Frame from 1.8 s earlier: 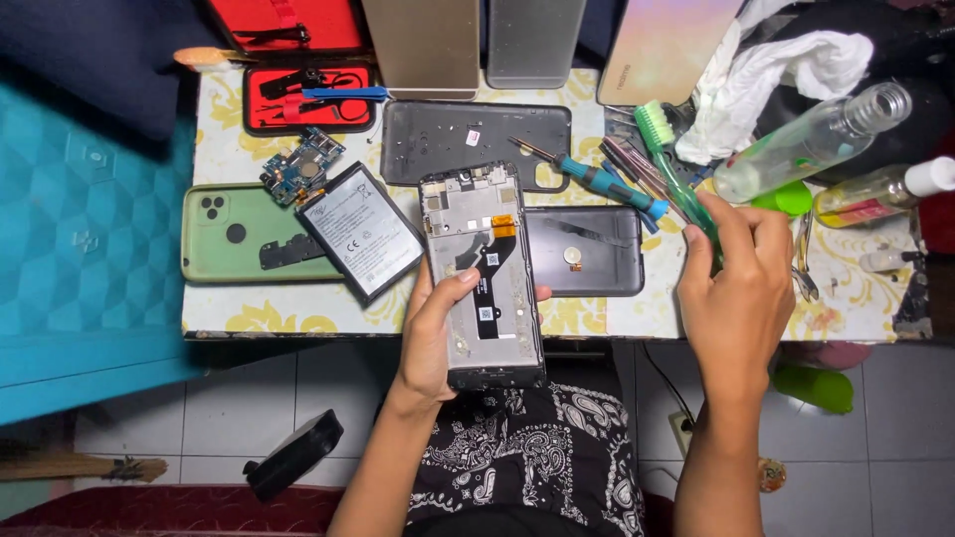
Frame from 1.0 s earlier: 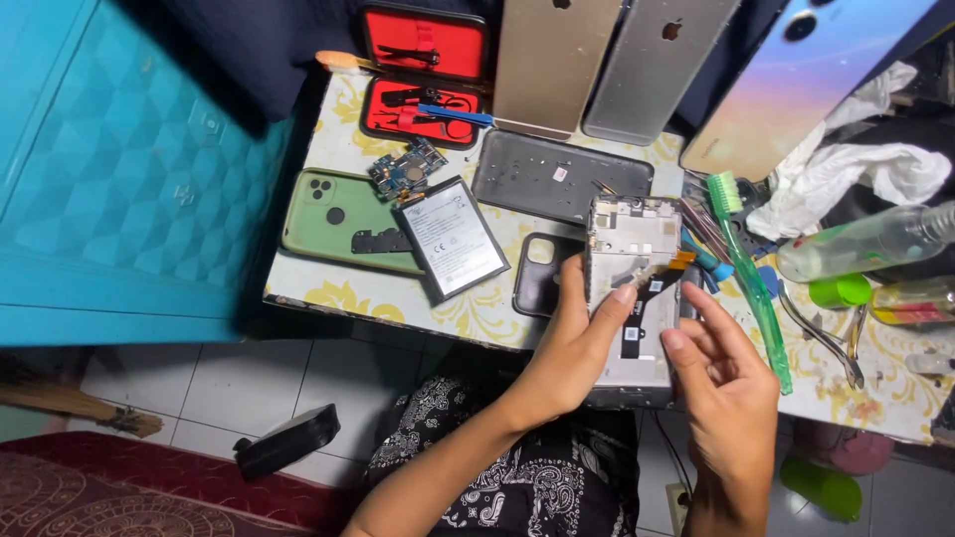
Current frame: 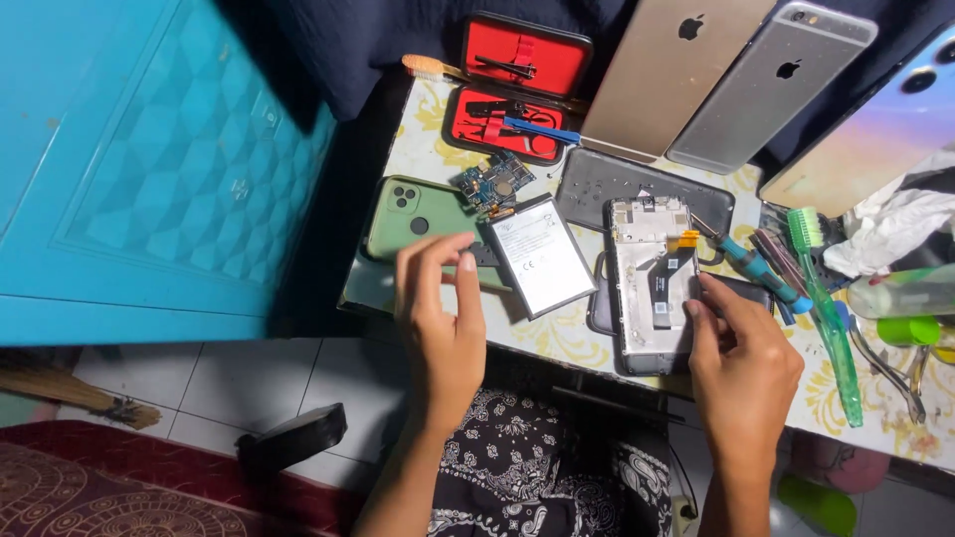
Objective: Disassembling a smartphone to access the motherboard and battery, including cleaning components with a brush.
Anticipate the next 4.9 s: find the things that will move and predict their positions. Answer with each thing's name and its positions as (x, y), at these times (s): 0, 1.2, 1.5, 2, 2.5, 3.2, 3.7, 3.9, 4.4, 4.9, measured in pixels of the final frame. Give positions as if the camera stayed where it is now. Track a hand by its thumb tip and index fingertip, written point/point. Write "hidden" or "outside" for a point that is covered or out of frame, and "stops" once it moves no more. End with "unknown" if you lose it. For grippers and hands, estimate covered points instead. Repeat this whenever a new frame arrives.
phone screen frame with flex cable: (654, 283) (676, 269) stops
blue motherboard with attached battery: (524, 236) (600, 249) (659, 279) (660, 293) (657, 298) (646, 296) (653, 303) (654, 304) (655, 293) (678, 290)
left hand: (472, 266)/(474, 238) (555, 191)/(555, 170) (651, 229)/(646, 203) (668, 268)/(666, 262) (648, 276)/(657, 277) (635, 274)/(637, 269) (645, 284)/(648, 279) (645, 282)/(649, 280) (645, 270)/(650, 263) (645, 259)/(654, 263)
right hand: (696, 309)/(708, 281) (626, 308)/(638, 264) (687, 338)/(696, 302) (685, 348)/(697, 317) (709, 333)/(717, 287) (746, 276)/(747, 236) (724, 265)/(735, 229) (723, 264)/(737, 229) (674, 310)/(693, 243) (707, 286)/(708, 259)

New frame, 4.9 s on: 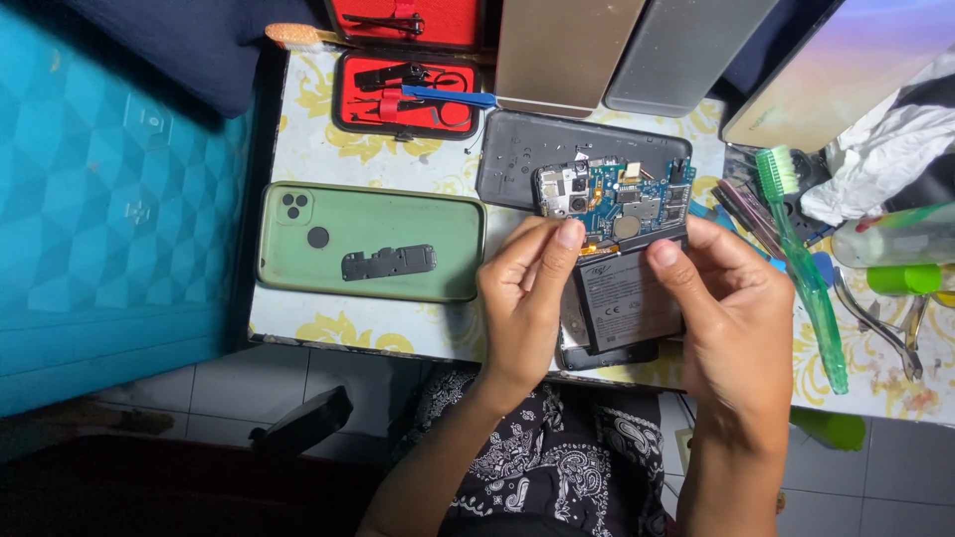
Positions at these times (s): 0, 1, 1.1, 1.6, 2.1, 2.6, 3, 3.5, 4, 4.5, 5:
blue motherboard with attached battery: (631, 257) (644, 275) (645, 279) (657, 300) (656, 289) (664, 256) (610, 235) (593, 294) (608, 336) (613, 342) (617, 343)
left hand: (575, 236)/(590, 236) (569, 238)/(584, 214) (570, 241)/(588, 214) (593, 267)/(616, 241) (587, 254)/(610, 206) (645, 330)/(627, 253) (585, 259)/(603, 239) (562, 285)/(583, 277) (575, 336)/(600, 325) (579, 340)/(596, 348) (580, 341)/(600, 354)
right hand: (656, 255)/(659, 219) (677, 272)/(680, 228) (678, 274)/(674, 229) (693, 278)/(657, 253) (696, 281)/(679, 247) (678, 271)/(706, 245) (567, 289)/(573, 259) (657, 280)/(681, 248) (685, 286)/(692, 261) (700, 290)/(695, 267) (696, 291)/(698, 272)

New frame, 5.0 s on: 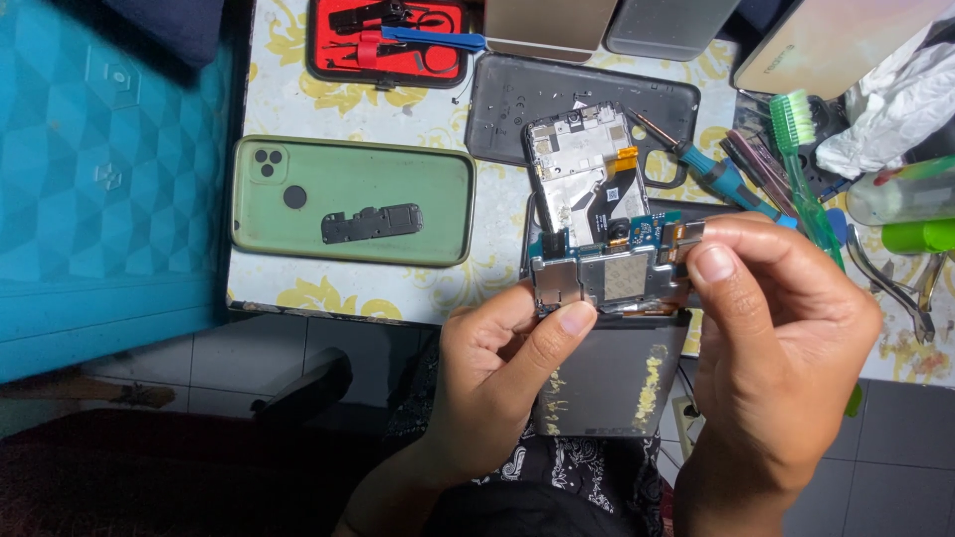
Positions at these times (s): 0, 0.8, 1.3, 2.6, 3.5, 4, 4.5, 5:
blue motherboard with attached battery: (615, 322) (609, 320) (610, 326) (589, 309) (590, 247) (589, 246) (586, 240) (591, 251)
green toothbrush: (810, 215) (810, 215) (810, 215) (810, 215) (812, 190) (780, 197) stops
left hand: (573, 321)/(595, 335) (581, 327)/(594, 326) (578, 330)/(593, 341) (581, 300)/(567, 319) (558, 209)/(566, 203) (555, 213)/(561, 211) (554, 209)/(566, 202) (565, 218)/(579, 222)
right hand: (704, 263)/(707, 241) (678, 267)/(705, 232) (676, 258)/(697, 212) (619, 240)/(630, 205) (840, 296)/(888, 273) (943, 295)/outside (937, 295)/outside (832, 278)/(851, 252)

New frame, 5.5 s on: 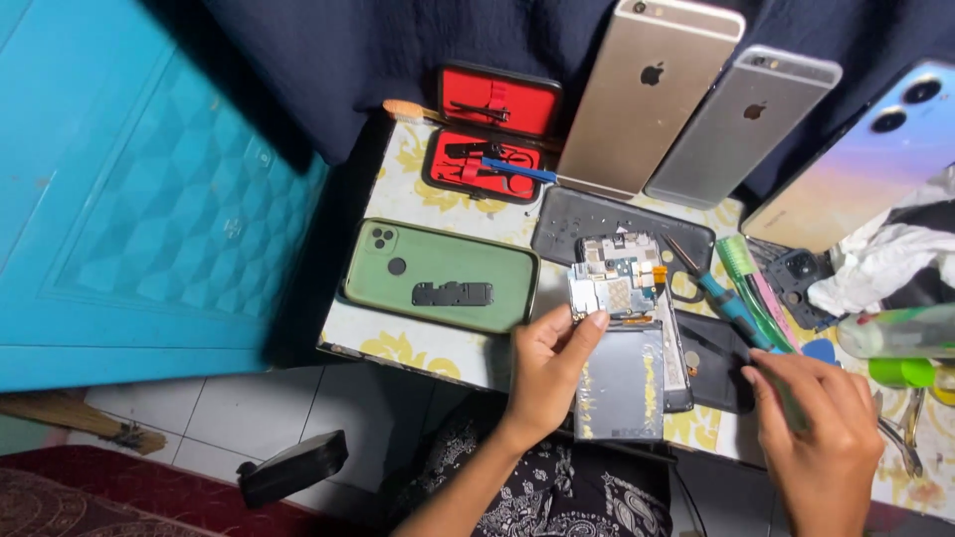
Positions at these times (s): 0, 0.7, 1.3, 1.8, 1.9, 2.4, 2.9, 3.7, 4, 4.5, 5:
blue motherboard with attached battery: (615, 351) (614, 348) (495, 374) (473, 378) (473, 378) (504, 377) (552, 378) (556, 370) (536, 375) (544, 361) (541, 366)
teal-handled screwdriver: (727, 303) (727, 303) (727, 303) (727, 303) (727, 303) (727, 303) (727, 303) (727, 303) (727, 303) (673, 317) (748, 308)
left hand: (601, 323)/(608, 339) (594, 323)/(609, 329) (472, 348)/(492, 344) (448, 351)/(458, 374) (446, 349)/(467, 353) (476, 348)/(492, 361) (530, 354)/(550, 346) (534, 348)/(548, 355) (511, 354)/(525, 356) (517, 339)/(534, 347) (515, 338)/(534, 329)
right hand: (755, 380)/(761, 358) (735, 343)/(734, 318) (572, 271)/(553, 246) (552, 225)/(507, 182) (553, 226)/(509, 187) (633, 289)/(620, 248) (702, 342)/(697, 300) (734, 374)/(740, 343) (747, 367)/(765, 337) (694, 356)/(705, 327) (782, 348)/(798, 325)

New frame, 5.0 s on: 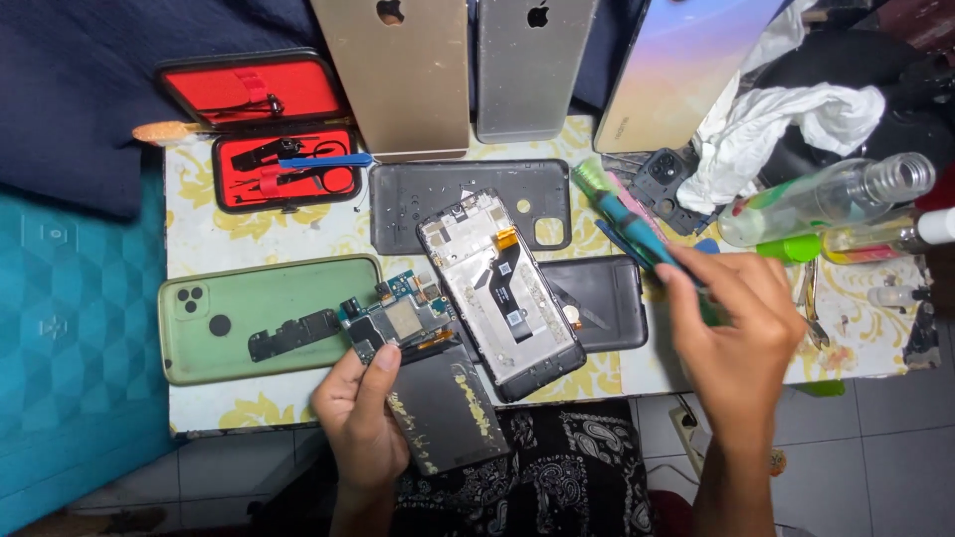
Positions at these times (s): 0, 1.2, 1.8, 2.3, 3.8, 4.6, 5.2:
phone screen frame with flex cable: (500, 294) (497, 269) (302, 291) (291, 303) stops
blue motherboard with attached battery: (425, 376) (276, 459) (289, 463) (465, 431) (504, 356) (502, 363) (498, 364)
teal-handled screwdriver: (634, 231) (593, 235) stops
thin flat metal pry tool: (567, 296) (567, 296) (567, 296) (567, 296) (589, 342) (539, 340) (541, 337)
left hand: (386, 357)/(407, 338) (220, 448)/(238, 439) (223, 455)/(251, 415) (427, 403)/(450, 375) (483, 343)/(500, 352) (483, 348)/(502, 340) (482, 347)/(500, 348)
right hand: (669, 271)/(677, 244) (489, 351)/(545, 317) (309, 374)/(347, 320) (646, 334)/(632, 306) (563, 329)/(602, 330) (513, 335)/(536, 349) (515, 330)/(545, 346)

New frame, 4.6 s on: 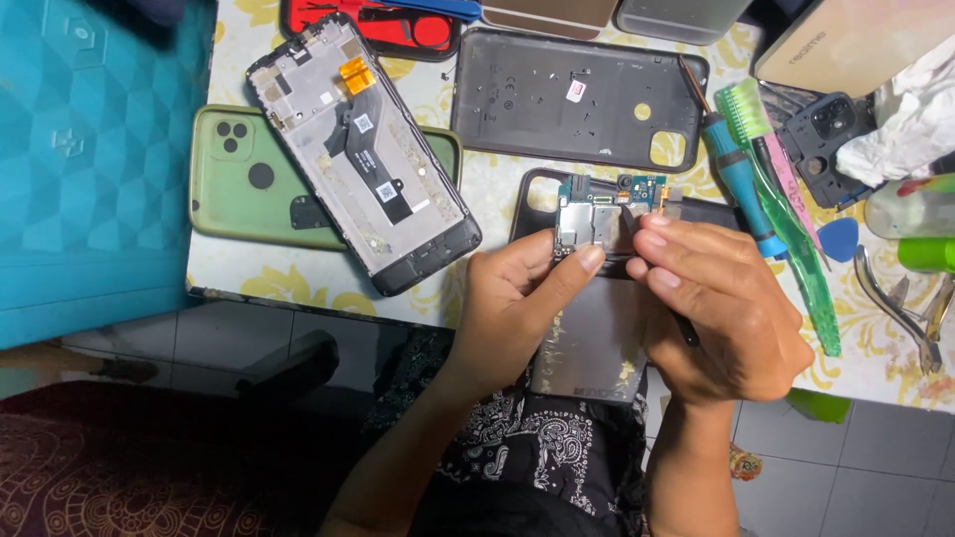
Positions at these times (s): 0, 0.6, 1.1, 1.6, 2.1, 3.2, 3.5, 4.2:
thin flat metal pry tool: (657, 273) (661, 270) (659, 270) (660, 268) (660, 274) (632, 278) (632, 272) (835, 323)
left hand: (586, 265)/(606, 262) (585, 263)/(602, 270) (594, 270)/(597, 290) (591, 270)/(588, 297) (590, 271)/(558, 312) (596, 277)/(553, 314) (597, 276)/(552, 316) (584, 267)/(599, 291)
right hand: (626, 259)/(661, 282) (634, 253)/(675, 280) (637, 246)/(672, 275) (635, 241)/(668, 270) (639, 264)/(683, 286) (604, 249)/(639, 283) (631, 244)/(659, 278) (792, 289)/(844, 304)

